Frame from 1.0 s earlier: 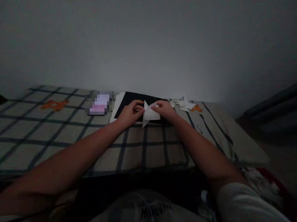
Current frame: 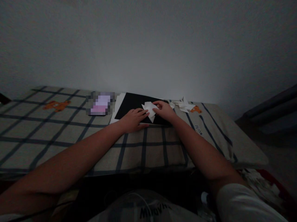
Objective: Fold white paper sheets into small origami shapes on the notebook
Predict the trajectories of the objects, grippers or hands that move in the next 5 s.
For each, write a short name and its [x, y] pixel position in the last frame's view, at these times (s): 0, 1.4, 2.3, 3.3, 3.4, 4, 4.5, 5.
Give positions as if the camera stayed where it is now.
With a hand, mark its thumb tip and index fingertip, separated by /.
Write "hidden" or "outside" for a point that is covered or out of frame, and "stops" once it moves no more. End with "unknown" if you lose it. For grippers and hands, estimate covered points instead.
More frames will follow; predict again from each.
right hand: [154, 110]/[152, 104] [151, 109]/[149, 109] [150, 110]/[147, 110] [152, 108]/[151, 109] [153, 108]/[152, 109] [154, 111]/[154, 112] stops

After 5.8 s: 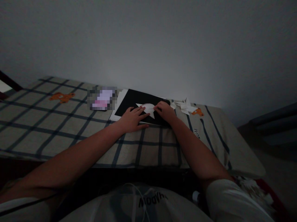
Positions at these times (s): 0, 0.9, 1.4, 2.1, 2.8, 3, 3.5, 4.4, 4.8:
right hand: [155, 109]/[154, 110] [154, 109]/[154, 110] [153, 110]/[154, 112] [153, 115]/[153, 116] [154, 115]/[153, 116] [154, 116]/[152, 117] [154, 116]/[151, 118] [151, 116]/[149, 116] [149, 114]/[149, 115]

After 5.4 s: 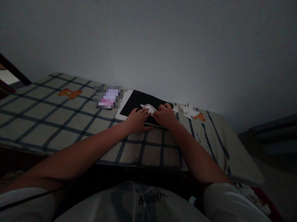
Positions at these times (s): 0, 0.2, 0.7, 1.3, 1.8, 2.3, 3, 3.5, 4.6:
folded white paper: [150, 109] [150, 108] [153, 111] [154, 114] [154, 114] [152, 114] stops
left hand: [153, 128]/[151, 113] [153, 128]/[151, 114] [152, 128]/[152, 115] [152, 128]/[153, 117] [152, 129]/[153, 116] [152, 129]/[153, 117] [150, 124]/[151, 116] [150, 120]/[150, 116] [150, 121]/[149, 115]
right hand: [153, 115]/[155, 116] [153, 116]/[154, 117] [161, 106]/[159, 104] [155, 111]/[150, 107] [158, 108]/[153, 102] [156, 112]/[152, 104] [153, 116]/[147, 110] [152, 117]/[147, 111] [153, 115]/[150, 107]

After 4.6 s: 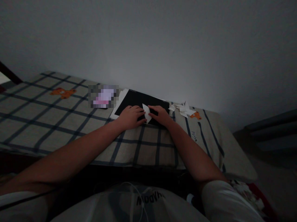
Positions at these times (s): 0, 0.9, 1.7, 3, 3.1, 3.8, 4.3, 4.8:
right hand: [150, 114]/[147, 106] [148, 115]/[145, 110] [150, 113]/[148, 110] [148, 110]/[144, 104] [148, 111]/[143, 104] [150, 114]/[147, 111] [149, 116]/[147, 112] [147, 121]/[146, 112]

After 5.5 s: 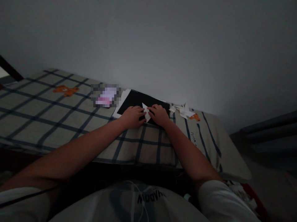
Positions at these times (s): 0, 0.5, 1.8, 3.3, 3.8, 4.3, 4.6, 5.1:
folded white paper: [147, 113] [146, 112] [147, 108] [144, 110] [146, 111] [144, 109] stops
left hand: [146, 120]/[147, 114] [146, 120]/[147, 114] [145, 106]/[147, 102] [141, 113]/[143, 102] [143, 116]/[146, 114] [143, 114]/[143, 111] [144, 114]/[144, 109] [143, 115]/[144, 113]
right hand: [149, 113]/[148, 109] [149, 113]/[148, 110] [150, 109]/[150, 108] [150, 110]/[151, 114] [151, 113]/[151, 107] [148, 115]/[148, 116] [148, 118]/[145, 116] [146, 120]/[144, 116]

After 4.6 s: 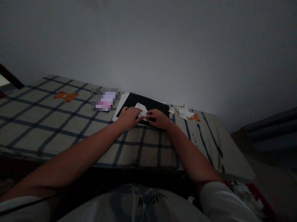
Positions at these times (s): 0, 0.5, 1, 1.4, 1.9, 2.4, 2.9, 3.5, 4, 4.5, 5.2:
right hand: [148, 121]/[145, 119] [146, 122]/[143, 119] [146, 120]/[144, 116] [145, 119]/[144, 113] [146, 117]/[145, 114] [147, 117]/[145, 110] [147, 119]/[143, 111] [147, 117]/[145, 115] [150, 115]/[147, 110] [150, 117]/[148, 118] [147, 117]/[145, 117]

